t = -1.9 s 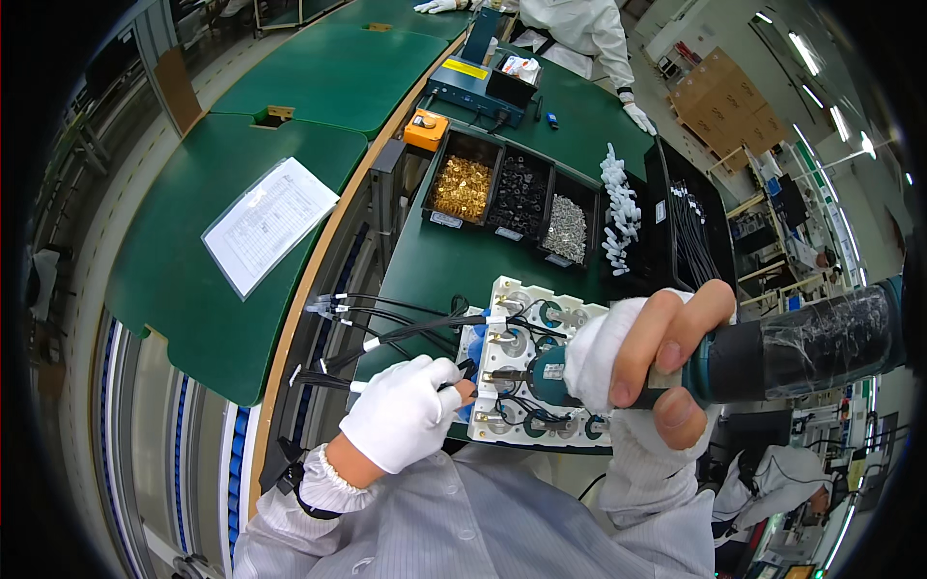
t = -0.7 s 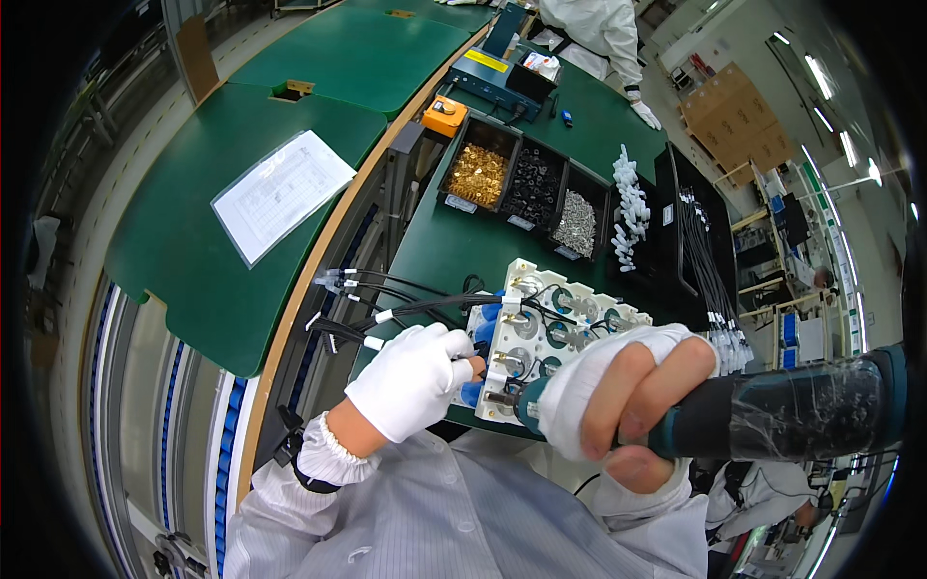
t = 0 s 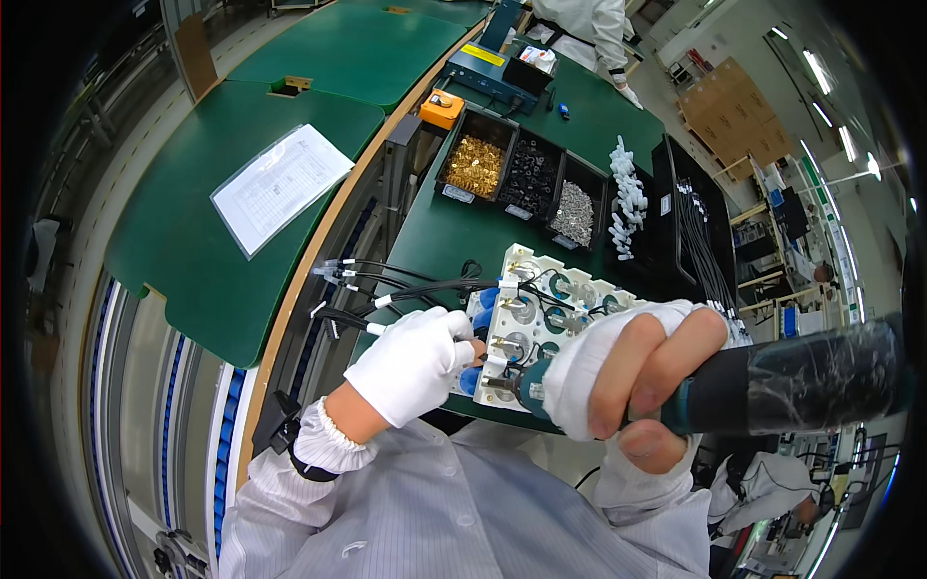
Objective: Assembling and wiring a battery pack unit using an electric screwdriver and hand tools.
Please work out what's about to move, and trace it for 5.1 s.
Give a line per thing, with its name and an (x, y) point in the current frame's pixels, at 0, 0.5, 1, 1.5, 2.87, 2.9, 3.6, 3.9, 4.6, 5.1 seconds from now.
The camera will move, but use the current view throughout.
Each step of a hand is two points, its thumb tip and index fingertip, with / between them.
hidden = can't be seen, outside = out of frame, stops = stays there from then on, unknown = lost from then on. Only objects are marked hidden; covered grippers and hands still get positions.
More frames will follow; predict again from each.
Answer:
teal and black electric screwdriver with socket bit: (695, 391) (813, 372) (672, 412) hidden hidden hidden hidden hidden hidden hidden
black sleeved cable with white bands: (355, 321) (421, 348) stops
left hand: (456, 361)/(475, 358) (482, 294)/(483, 278) (515, 199)/(513, 186) (507, 201)/(509, 195) (496, 253)/(491, 248) (497, 252)/(491, 248) (531, 251)/(534, 224) (523, 256)/(529, 225) (456, 261)/(453, 251) (446, 267)/(443, 257)
right hand: (609, 449)/(659, 395) (798, 398)/(826, 319) (656, 424)/(670, 414) (653, 309)/(647, 307) (575, 198)/(570, 193) (578, 198)/(573, 192) (553, 251)/(549, 244) (542, 254)/(543, 246) (567, 225)/(552, 212) (567, 202)/(563, 197)

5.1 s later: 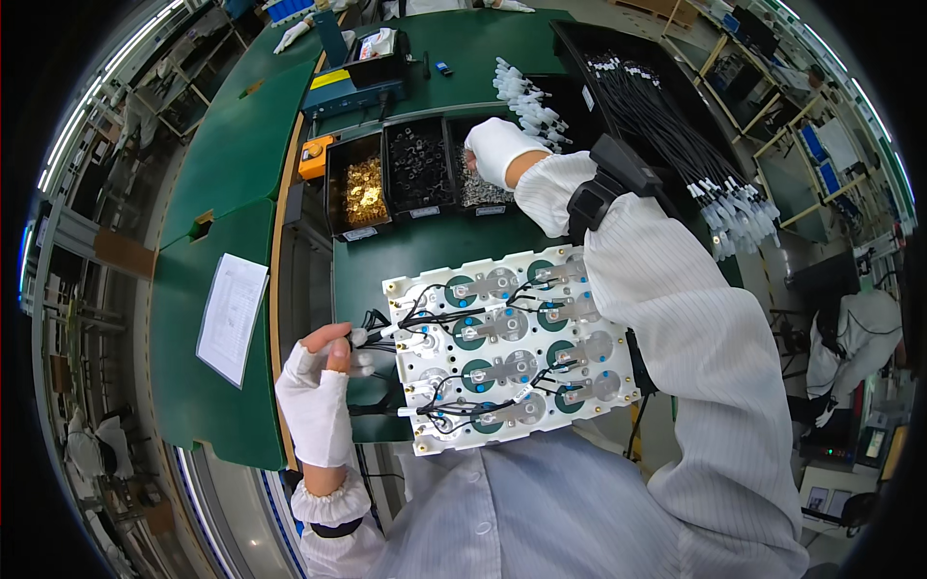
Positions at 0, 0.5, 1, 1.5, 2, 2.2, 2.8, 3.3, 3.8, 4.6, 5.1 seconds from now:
tape-wrapped electric screwdriver with green bit: (641, 263) (641, 263) (641, 263) (641, 263) (641, 263) (641, 263) (641, 263) (641, 263) (654, 309) (790, 322) (330, 276)
black wire harness with white connectors: (377, 336) (377, 336) (377, 336) (377, 336) (377, 336) (382, 335) (381, 332) (379, 328) (354, 336) (375, 330) (376, 322)
small black cable clamp: hidden (364, 307) (381, 278) (376, 276) (375, 328) (394, 324) (400, 321) (399, 319) (388, 326) (404, 323) (413, 322)
left hand: (340, 341)/(342, 327) (356, 332)/(345, 295) (398, 324)/(360, 267) (386, 325)/(363, 272) (372, 334)/(369, 321) (389, 338)/(384, 322) (392, 330)/(380, 326) (394, 331)/(388, 317) (380, 340)/(373, 323) (396, 341)/(388, 320) (393, 330)/(397, 324)
right hand: (479, 164)/(475, 160) (402, 165)/(403, 152) (397, 291)/(404, 272) (391, 305)/(400, 285) (420, 327)/(422, 316) (420, 329)/(420, 315) (419, 325)/(419, 306) (462, 325)/(463, 310) (657, 340)/(677, 321) (821, 354)/(770, 303) (347, 336)/(346, 261)

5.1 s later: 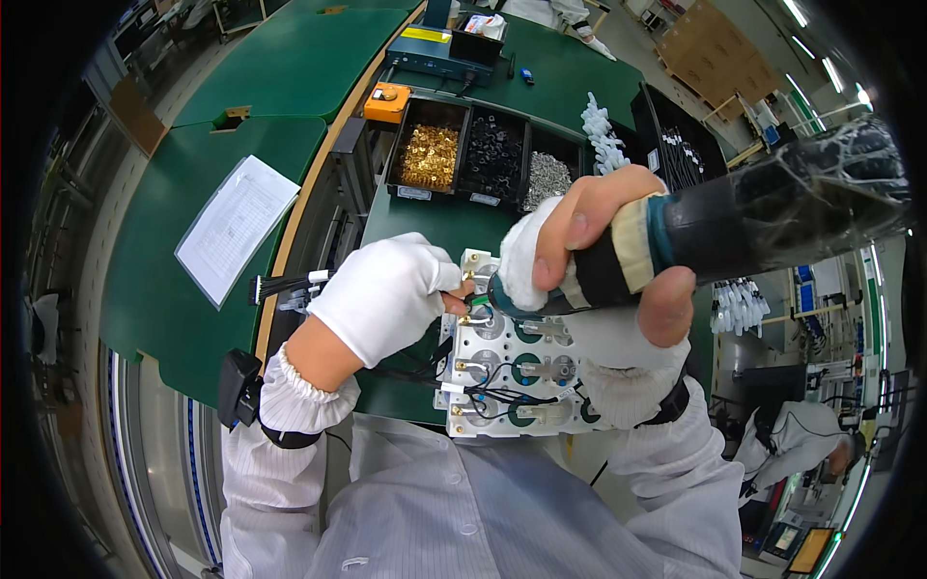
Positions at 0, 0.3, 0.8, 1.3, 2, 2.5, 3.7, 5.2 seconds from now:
tape-wrapped electric screwdriver with green bit: (659, 239) (615, 223) (572, 204) (598, 198) (626, 202) (589, 181) (700, 342) (700, 342)
black wire harness with white connectors: (391, 287) (388, 288) (394, 292) (356, 300) (378, 299) stops
left hand: (445, 301)/(452, 296) (447, 302)/(455, 298) (438, 299)/(453, 297) (443, 332)/(456, 310) (504, 338)/(479, 291) (503, 337)/(481, 298) (480, 180)/(477, 179) (427, 338)/(423, 331)
right hand: (693, 295)/(564, 220) (651, 274)/(539, 211) (540, 254)/(504, 204) (654, 244)/(525, 218) (638, 262)/(537, 213) (586, 225)/(512, 192) (654, 300)/(662, 292) (538, 187)/(539, 186)

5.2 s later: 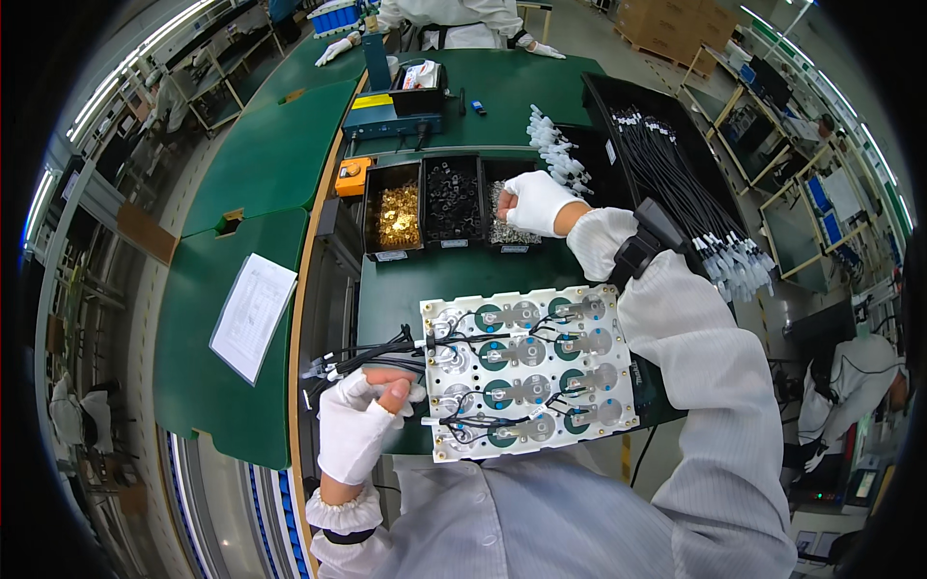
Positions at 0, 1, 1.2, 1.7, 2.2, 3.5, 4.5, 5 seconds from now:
tape-wrapped electric screwdriver with green bit: (649, 337) (649, 337) (649, 337) (649, 337) (649, 337) (649, 337) (687, 376) (784, 421)
black sleeved cable with white bands: (370, 416) (370, 416) (370, 416) (370, 416) hidden (410, 416) (323, 424) (322, 417)
small black cable clamp: hidden (500, 400) (501, 399) (515, 372) hidden (441, 415) stops
left hand: (406, 382)/(407, 376) (493, 407)/(486, 393) (492, 402)/(488, 391) (504, 420)/(505, 361) (427, 400)/(425, 378) (433, 424)/(427, 417) (437, 433)/(430, 414) (431, 424)/(425, 416)
right hand: (505, 216)/(506, 214) (534, 394)/(512, 390) (531, 397)/(510, 390) (528, 414)/(517, 388) (478, 442)/(467, 421) (458, 422)/(464, 403) (684, 414)/(684, 380) (801, 484)/(735, 428)

